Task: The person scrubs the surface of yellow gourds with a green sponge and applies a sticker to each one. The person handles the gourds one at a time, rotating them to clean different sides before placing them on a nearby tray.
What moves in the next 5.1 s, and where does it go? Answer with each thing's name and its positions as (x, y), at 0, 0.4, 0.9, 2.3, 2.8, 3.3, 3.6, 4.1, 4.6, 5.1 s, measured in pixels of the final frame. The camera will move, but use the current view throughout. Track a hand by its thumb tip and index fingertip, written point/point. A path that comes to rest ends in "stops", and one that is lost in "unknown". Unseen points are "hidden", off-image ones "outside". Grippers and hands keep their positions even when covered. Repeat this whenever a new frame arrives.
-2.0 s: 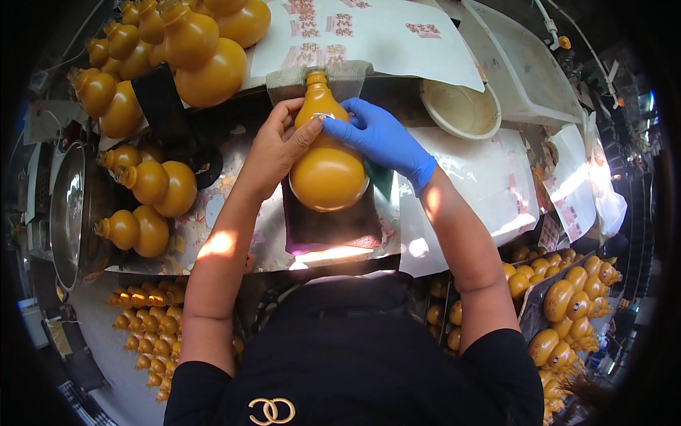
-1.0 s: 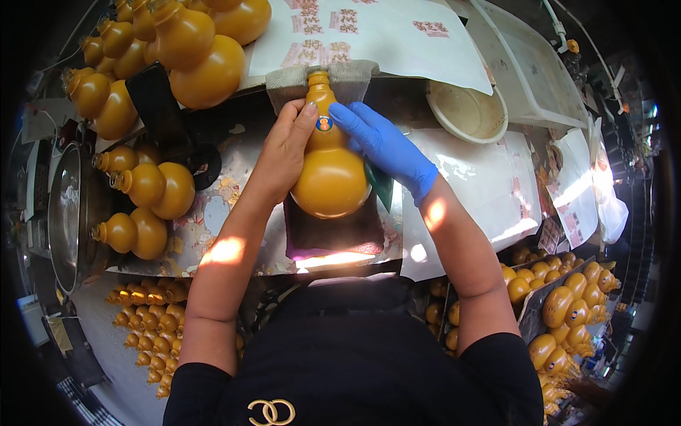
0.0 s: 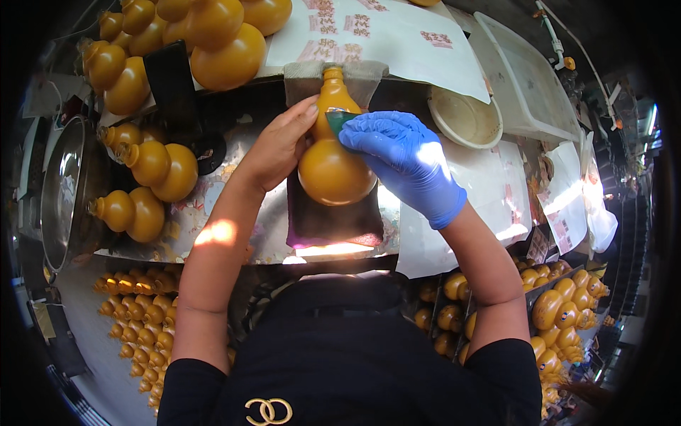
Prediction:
green scraper pad: (339, 122) (337, 138) (345, 98) (392, 139) (480, 154) (448, 136) (442, 135) (472, 185) (411, 169) (471, 207)
red lettering decal sticker: (436, 39) (436, 39) (436, 39) (436, 39) (436, 39) (428, 72) (436, 87) (466, 125) (432, 150) (373, 193)
left hand: (313, 103)/(334, 98) (330, 108)/(336, 102) (341, 125)/(333, 101) (318, 101)/(327, 103) (335, 128)/(330, 106) (338, 135)/(326, 108) (341, 128)/(331, 105) (271, 162)/(262, 134) (283, 162)/(286, 139) (370, 202)/(346, 159)
right hand: (362, 149)/(352, 142) (365, 156)/(355, 149) (347, 85)/(349, 72) (396, 145)/(392, 131) (485, 111)/(472, 104) (434, 85)/(425, 72) (451, 96)/(437, 102) (463, 133)/(459, 107) (341, 165)/(265, 140) (381, 198)/(324, 109)

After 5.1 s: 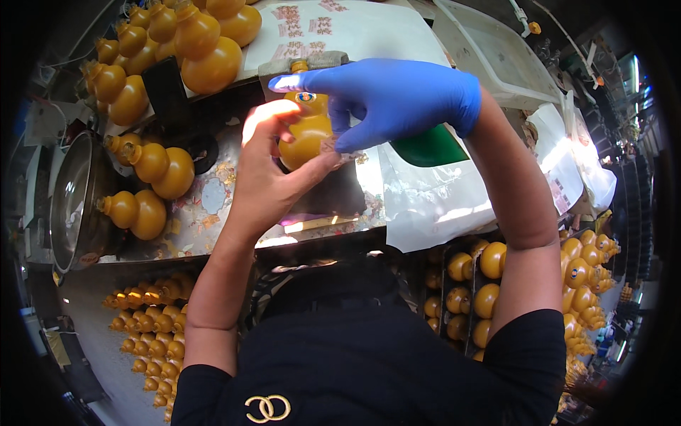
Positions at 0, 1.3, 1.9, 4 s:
green scraper pad: (429, 148) (373, 195) (370, 195) (358, 172)
red lettering decal sticker: (332, 146) (311, 138) stops
left hand: (335, 159)/(311, 127) (306, 151)/(287, 121) (297, 149)/(288, 125) (298, 151)/(284, 123)
right hand: (342, 151)/(286, 87) (327, 145)/(330, 139) (329, 142)/(329, 138) (365, 163)/(368, 157)

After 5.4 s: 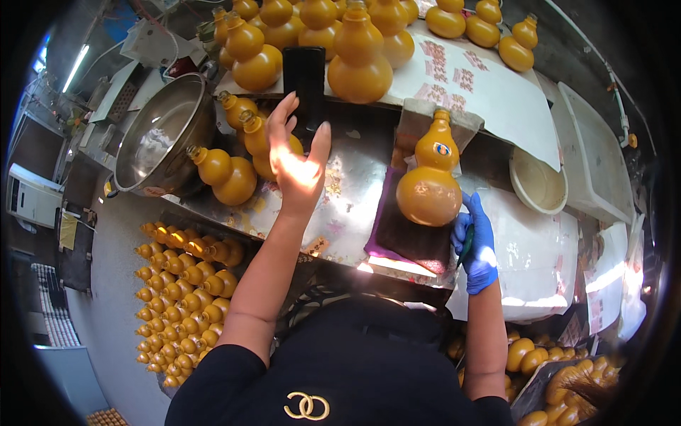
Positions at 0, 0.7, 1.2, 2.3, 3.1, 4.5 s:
green scraper pad: (466, 244) (476, 259) (478, 263) hidden (458, 244) (453, 256)
left hand: (326, 129)/(294, 99) (330, 87)/(284, 59) (338, 136)/(293, 99) (405, 195)/(392, 160) (420, 186)/(412, 160) (420, 200)/(410, 161)
right hand: (475, 195)/(453, 194) (491, 214)/(467, 207) (493, 217)/(470, 207) (469, 210)/(456, 197) (455, 191)/(437, 205) (437, 214)/(440, 187)

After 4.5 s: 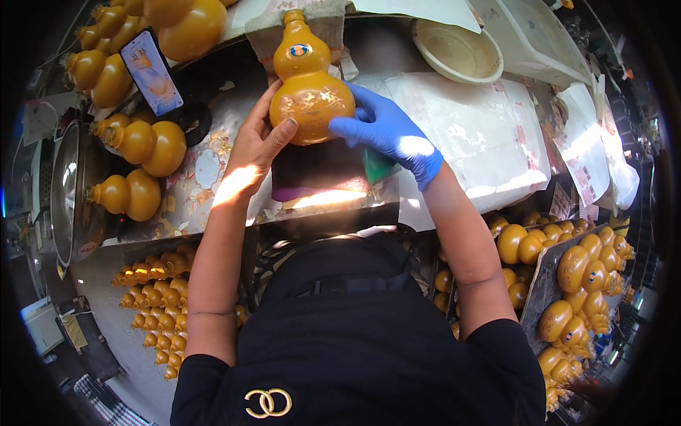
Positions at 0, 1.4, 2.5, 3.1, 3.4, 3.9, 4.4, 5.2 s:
yellow gourd bottle: (308, 87) (310, 85) (309, 87) (312, 83) (314, 81) (310, 85) (308, 85) (351, 73)
green scraper pad: (377, 165) (383, 164) (342, 118) (383, 109) (324, 144) (357, 122) (343, 111) (394, 97)
red lettering decal sticker: (311, 100) (312, 98) (308, 100) (316, 97) (317, 96) (309, 98) (330, 92) (360, 86)
left hand: (298, 120)/(283, 84) (280, 110)/(280, 82) (284, 94)/(276, 73) (302, 123)/(282, 74) (290, 122)/(284, 77) (281, 103)/(281, 75) (294, 89)/(284, 73) (307, 84)/(299, 71)
right hand: (329, 127)/(331, 96) (344, 100)/(339, 101) (338, 104)/(356, 80) (371, 120)/(377, 98) (329, 168)/(314, 164) (348, 121)/(369, 110) (339, 103)/(347, 87) (389, 78)/(383, 70)

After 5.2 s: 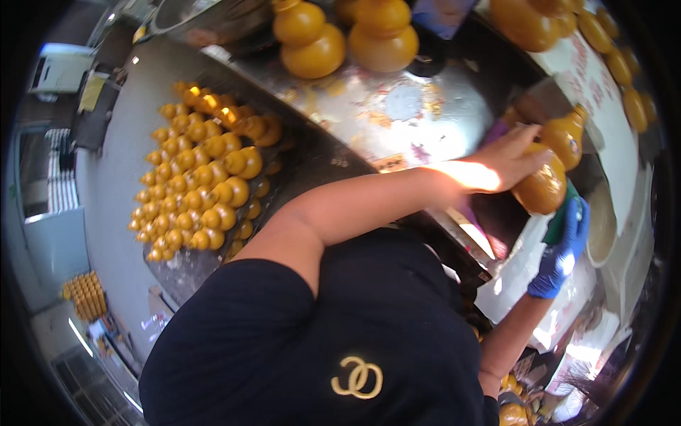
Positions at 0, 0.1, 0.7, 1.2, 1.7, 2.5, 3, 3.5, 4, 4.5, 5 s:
yellow gourd bottle: (549, 165) (547, 159) (541, 155) (542, 157) (538, 155) (536, 154) (541, 156) (538, 157) (539, 158) (537, 156) (531, 155)
green scraper pad: (560, 216) (555, 218) (565, 189) (565, 190) (554, 199) (548, 208) (519, 196) (562, 180) (573, 187) (528, 230) (525, 227)
red lettering decal sticker: (547, 181) (543, 175) (527, 169) (535, 173) (528, 168) (529, 166) (532, 168) (528, 172) (535, 177) (529, 170) (521, 169)
left hand: (543, 154)/(533, 127) (538, 146)/(533, 126) (529, 125)/(529, 128) (550, 155)/(537, 120) (538, 141)/(530, 128) (534, 144)/(523, 122) (526, 132)/(526, 127) (522, 133)/(528, 125) (551, 171)/(535, 110) (540, 152)/(527, 126) (522, 132)/(518, 122)
right hand: (571, 205)/(570, 193) (566, 200)/(567, 191) (566, 182)/(565, 167) (566, 182)/(570, 171) (562, 191)/(560, 187) (558, 203)/(564, 203) (501, 221)/(507, 214) (562, 182)/(569, 165) (589, 185)/(582, 174) (552, 179)/(528, 171) (552, 181)/(526, 171)

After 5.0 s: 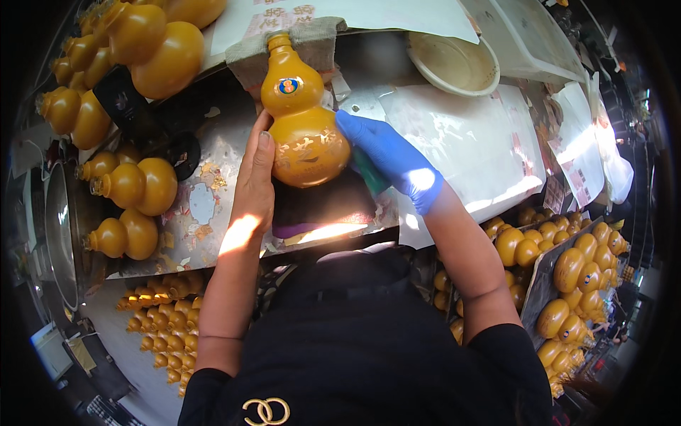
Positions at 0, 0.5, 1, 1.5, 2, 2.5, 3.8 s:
yellow gourd bottle: (302, 122) (298, 117) (306, 116) (307, 112) (310, 111) (312, 120) (544, 356)
green scraper pad: (369, 173) (329, 142) (326, 154) (299, 194) (267, 205) (341, 98) (542, 367)
red lettering decal sticker: (308, 143) (306, 139) (305, 134) (313, 129) (316, 134) (317, 139) (536, 351)
left hand: (260, 132)/(271, 111) (279, 131)/(272, 101) (262, 126)/(277, 103) (266, 125)/(280, 99) (258, 123)/(287, 103) (261, 87)/(282, 80) (487, 257)/(517, 186)
right hand: (337, 117)/(326, 127) (332, 145)/(350, 114) (343, 172)/(342, 162) (319, 213)/(301, 210) (284, 214)/(272, 197) (344, 84)/(350, 70) (567, 363)/(560, 366)

